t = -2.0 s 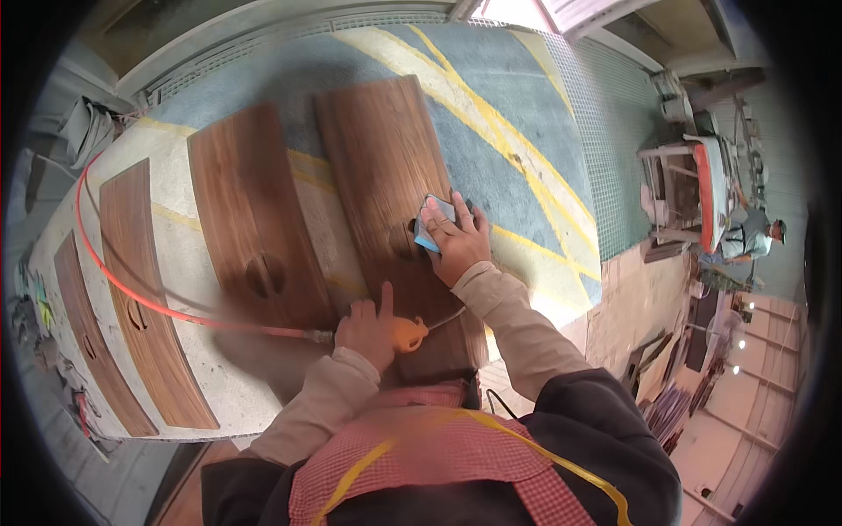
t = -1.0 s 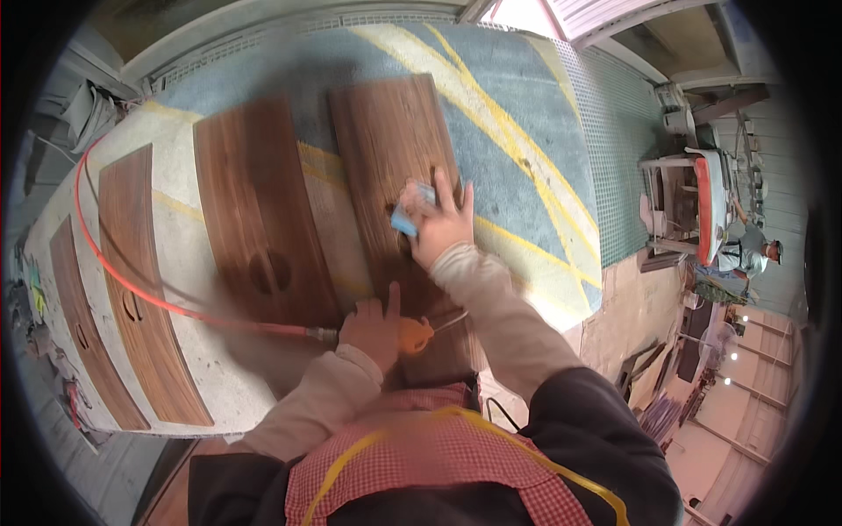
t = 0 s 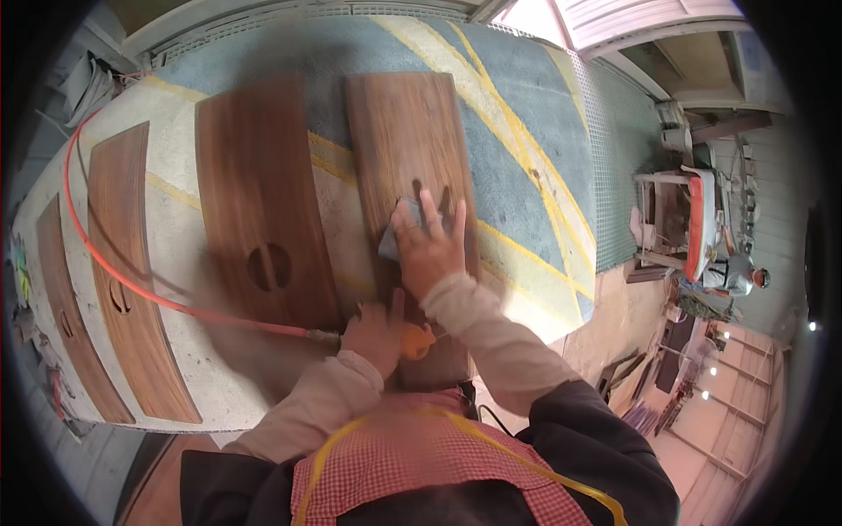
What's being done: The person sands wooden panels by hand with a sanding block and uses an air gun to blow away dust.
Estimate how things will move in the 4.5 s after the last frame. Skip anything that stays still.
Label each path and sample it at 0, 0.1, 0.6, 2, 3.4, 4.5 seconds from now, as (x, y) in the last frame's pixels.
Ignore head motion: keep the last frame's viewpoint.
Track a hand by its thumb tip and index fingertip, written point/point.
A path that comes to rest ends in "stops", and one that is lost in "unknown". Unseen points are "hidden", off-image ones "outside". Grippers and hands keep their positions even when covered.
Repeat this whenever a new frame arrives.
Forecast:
blue sanding block: (401, 233) (392, 171) (406, 270) (407, 290) (472, 359) (464, 243)
orange air gun with hose: (414, 341) (413, 342) (414, 345) (308, 362) (333, 399) (335, 364)
left hand: (394, 335)/(395, 292) (394, 340)/(394, 294) (397, 341)/(394, 295) (313, 367)/(297, 351) (335, 398)/(315, 381) (317, 376)/(308, 365)
right hand: (409, 245)/(400, 209) (398, 185)/(392, 151) (406, 278)/(391, 248) (389, 322)/(372, 287) (459, 374)/(475, 345) (442, 256)/(454, 237)

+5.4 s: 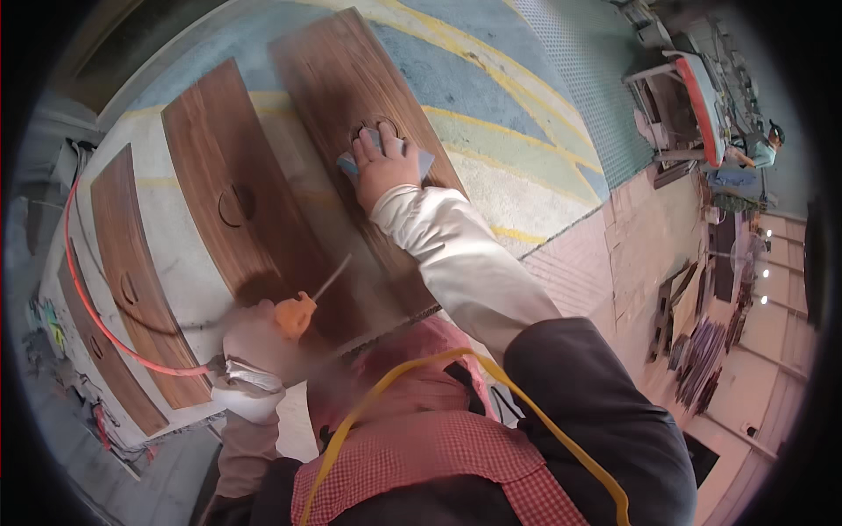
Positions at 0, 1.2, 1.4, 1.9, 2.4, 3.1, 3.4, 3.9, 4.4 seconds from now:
blue sanding block: (375, 156) (414, 292) (420, 305) (459, 262) (386, 139) (389, 114) (414, 104) (347, 21) (256, 64)
orange air gun with hose: (293, 316) (308, 339) (298, 338) (334, 309) (240, 113) (215, 133) (236, 174) (330, 124) (326, 118)
left hand: (278, 328)/(265, 325) (303, 348)/(286, 339) (299, 344)/(278, 341) (321, 302)/(296, 296) (243, 121)/(221, 137) (219, 133)/(195, 158) (230, 187)/(219, 177) (335, 146)/(298, 101) (337, 145)/(295, 95)
right hand: (362, 187)/(354, 153) (403, 312)/(397, 285) (403, 321)/(394, 295) (444, 275)/(461, 243) (370, 154)/(387, 108) (383, 130)/(390, 84) (413, 124)/(397, 88) (347, 29)/(339, 26) (264, 64)/(258, 60)

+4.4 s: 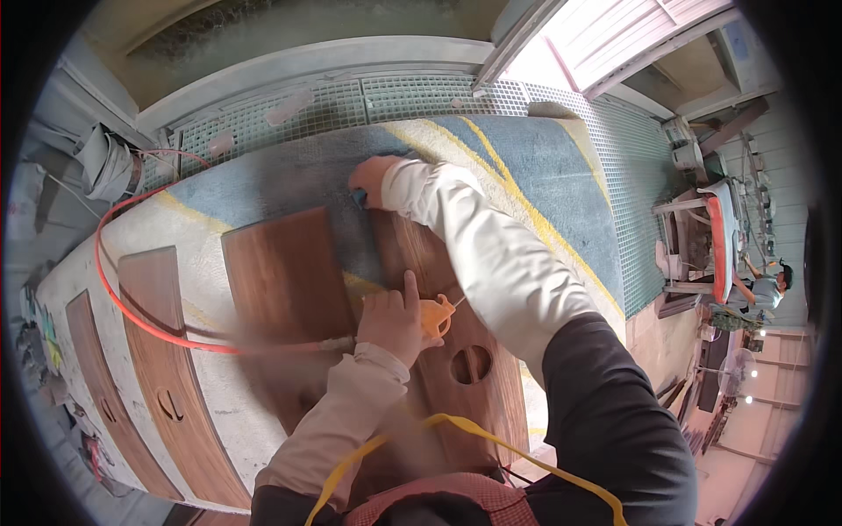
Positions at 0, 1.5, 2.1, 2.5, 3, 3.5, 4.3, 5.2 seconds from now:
blue sanding block: (360, 195) (515, 393) (502, 481) (482, 497) (455, 497) (450, 478) (446, 483) (448, 515)
orange air gun with hose: (433, 316) (414, 303) (366, 506) (330, 508) (302, 510) (410, 454) (451, 418) (298, 501)
left hand: (436, 343)/(407, 275) (423, 338)/(392, 271) (368, 513)/(346, 499) (333, 517)/(316, 507) (296, 513)/(286, 504) (391, 450)/(398, 425) (421, 421)/(412, 408) (301, 508)/(279, 499)
right hand: (370, 201)/(362, 188) (504, 400)/(508, 393) (495, 484)/(501, 478) (474, 501)/(480, 494) (445, 499)/(458, 490) (437, 475)/(447, 472) (435, 476)/(443, 466) (440, 515)/(450, 514)

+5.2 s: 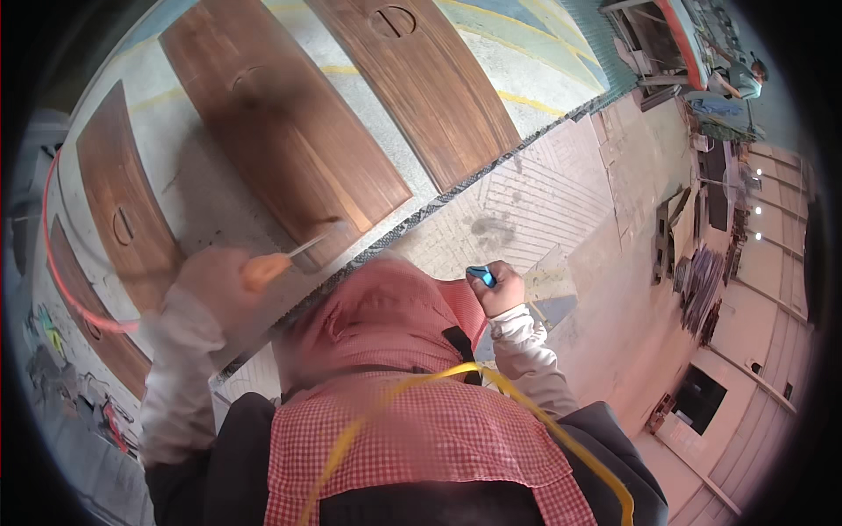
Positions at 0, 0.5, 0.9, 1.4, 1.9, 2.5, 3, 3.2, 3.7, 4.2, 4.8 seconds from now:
blue sanding block: (482, 275) (439, 271) (325, 348) (282, 374) (237, 383) (170, 307) (132, 269) (97, 210) (134, 265) (181, 364) (108, 407)
orange air gun with hose: (264, 270) (175, 259) (100, 322) (99, 371) (86, 385) (72, 384) (63, 383) stops
left hand: (269, 279)/(244, 280) (179, 268)/(169, 278) (110, 326)/(104, 327) (106, 376)/(100, 376) (95, 386)/(91, 383) (64, 380)/(56, 363) (109, 315)/(95, 316) (111, 323)/(97, 322) (108, 318)/(95, 317) (145, 352)/(128, 333) (106, 414)/(98, 406)
right hand: (472, 277)/(483, 274) (430, 277)/(438, 268) (324, 354)/(327, 344) (279, 379)/(277, 369) (233, 386)/(233, 376) (167, 320)/(168, 310) (127, 282)/(134, 269) (91, 227)/(103, 204) (130, 277)/(136, 260) (170, 371)/(179, 342) (94, 387)/(84, 370)

